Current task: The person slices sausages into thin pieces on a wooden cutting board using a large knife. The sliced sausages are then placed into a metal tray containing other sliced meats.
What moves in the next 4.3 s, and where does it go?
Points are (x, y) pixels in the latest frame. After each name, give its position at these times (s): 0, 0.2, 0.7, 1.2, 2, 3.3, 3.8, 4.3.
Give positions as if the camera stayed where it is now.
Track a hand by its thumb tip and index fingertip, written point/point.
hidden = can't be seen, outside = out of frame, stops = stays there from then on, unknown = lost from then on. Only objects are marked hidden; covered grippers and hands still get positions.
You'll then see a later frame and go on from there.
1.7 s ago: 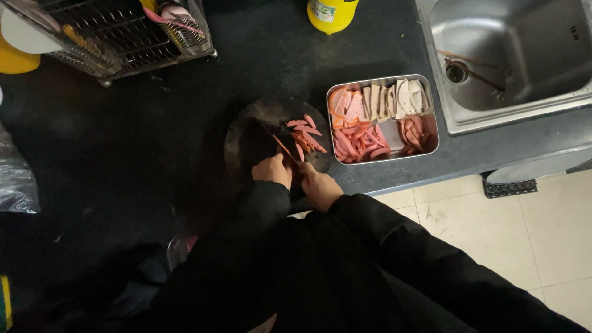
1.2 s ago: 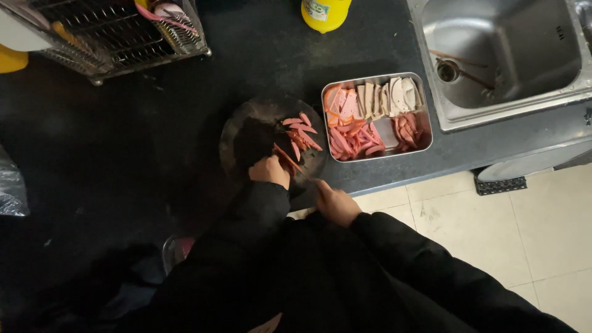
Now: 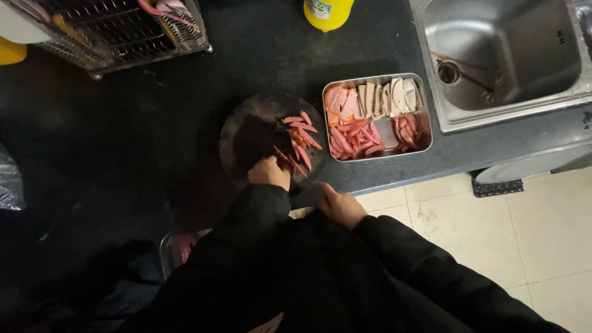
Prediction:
large kitchen knife: (301, 170) (301, 171) (288, 158) (301, 170) (287, 158) (293, 145) (302, 171) (341, 165)
left hand: (283, 167)/(278, 168) (283, 166)/(280, 168) (283, 164)/(280, 169) (281, 163)/(277, 167) (283, 165)/(281, 173) (285, 157)/(284, 152) (291, 154)/(289, 152) (273, 151)/(259, 138)
right hand: (320, 204)/(317, 183) (321, 206)/(317, 185) (308, 190)/(307, 175) (322, 205)/(318, 187) (307, 189)/(304, 175) (322, 191)/(323, 168) (322, 204)/(319, 178) (358, 206)/(357, 193)

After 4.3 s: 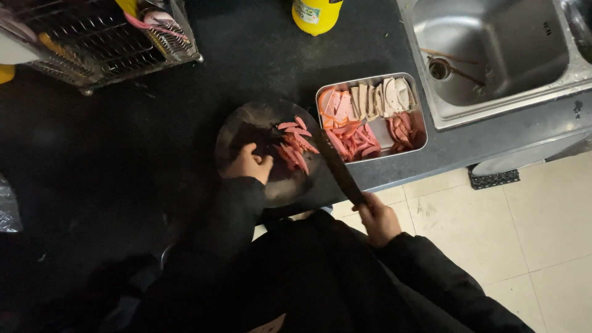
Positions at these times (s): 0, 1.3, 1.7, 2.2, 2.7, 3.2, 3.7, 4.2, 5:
large kitchen knife: (339, 168) (322, 182) (381, 162) (402, 156) (339, 153) (324, 171) (353, 174) (401, 159) (315, 185)
bunch of pink sausage slices: (292, 154) (293, 146) (358, 127) (376, 135) stops
small bunch of pink sausage slices: (296, 130) (296, 130) (296, 130) (296, 130) (301, 136) (301, 141) (334, 142) (372, 141) (367, 142)
left hand: (270, 157)/(255, 146) (303, 154)/(289, 133) (361, 137)/(355, 112) (337, 120)/(339, 106) (286, 139)/(289, 120) (292, 151)/(288, 123) (321, 146)/(326, 121) (361, 147)/(367, 131) (223, 234)/(213, 219)
right hand: (358, 208)/(356, 195) (341, 205)/(340, 197) (393, 197)/(391, 191) (404, 196)/(407, 187) (355, 189)/(353, 179) (341, 193)/(334, 186) (366, 201)/(358, 189) (404, 199)/(408, 187) (355, 212)/(348, 196)

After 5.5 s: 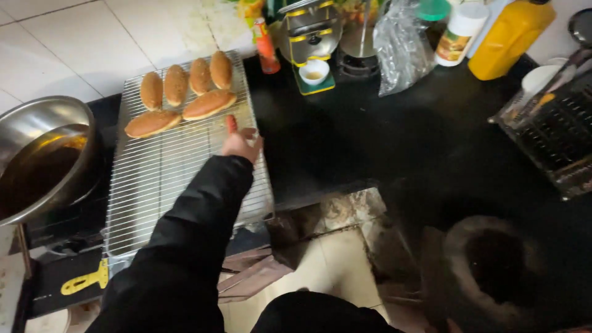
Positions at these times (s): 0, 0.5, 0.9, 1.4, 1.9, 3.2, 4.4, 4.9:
large kitchen knife: (446, 312) (413, 301) (387, 293) (493, 326) (498, 327) (508, 310) (510, 298) (496, 305)
red sausage: (231, 125) (231, 125) (319, 154) (477, 279) (502, 286) (507, 289) (508, 287) (497, 283)
left hand: (262, 137)/(259, 131) (237, 126)/(228, 132) (318, 163)/(320, 154) (486, 291)/(476, 280) (507, 290)/(500, 279) (510, 286)/(518, 273) (503, 285)/(515, 274) (497, 281)/(508, 267)

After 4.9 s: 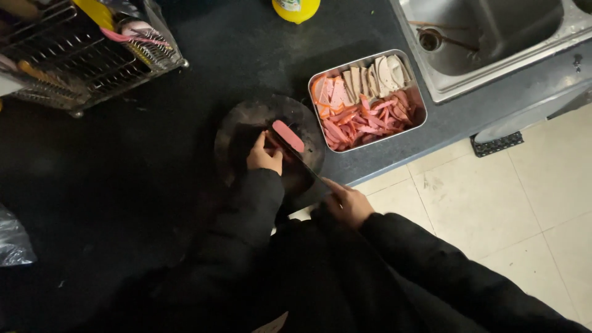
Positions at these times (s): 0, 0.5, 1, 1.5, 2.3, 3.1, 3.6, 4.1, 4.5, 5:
large kitchen knife: (302, 165) (319, 178) (308, 158) (298, 169) (277, 147) (282, 152) (294, 159) (285, 157) (286, 154) (293, 166)
left hand: (278, 149)/(263, 134) (277, 148)/(254, 138) (282, 162)/(267, 151) (280, 157)/(271, 151) (280, 159)/(274, 153) (282, 159)/(274, 154) (280, 160)/(274, 156) stops
right hand: (329, 197)/(323, 178) (356, 226)/(351, 205) (337, 204)/(332, 180) (319, 202)/(315, 181) (300, 177)/(296, 160) (304, 180)/(300, 163) (317, 188)/(312, 170) (307, 185)/(302, 166) (310, 185)/(306, 168) (319, 198)/(312, 178)

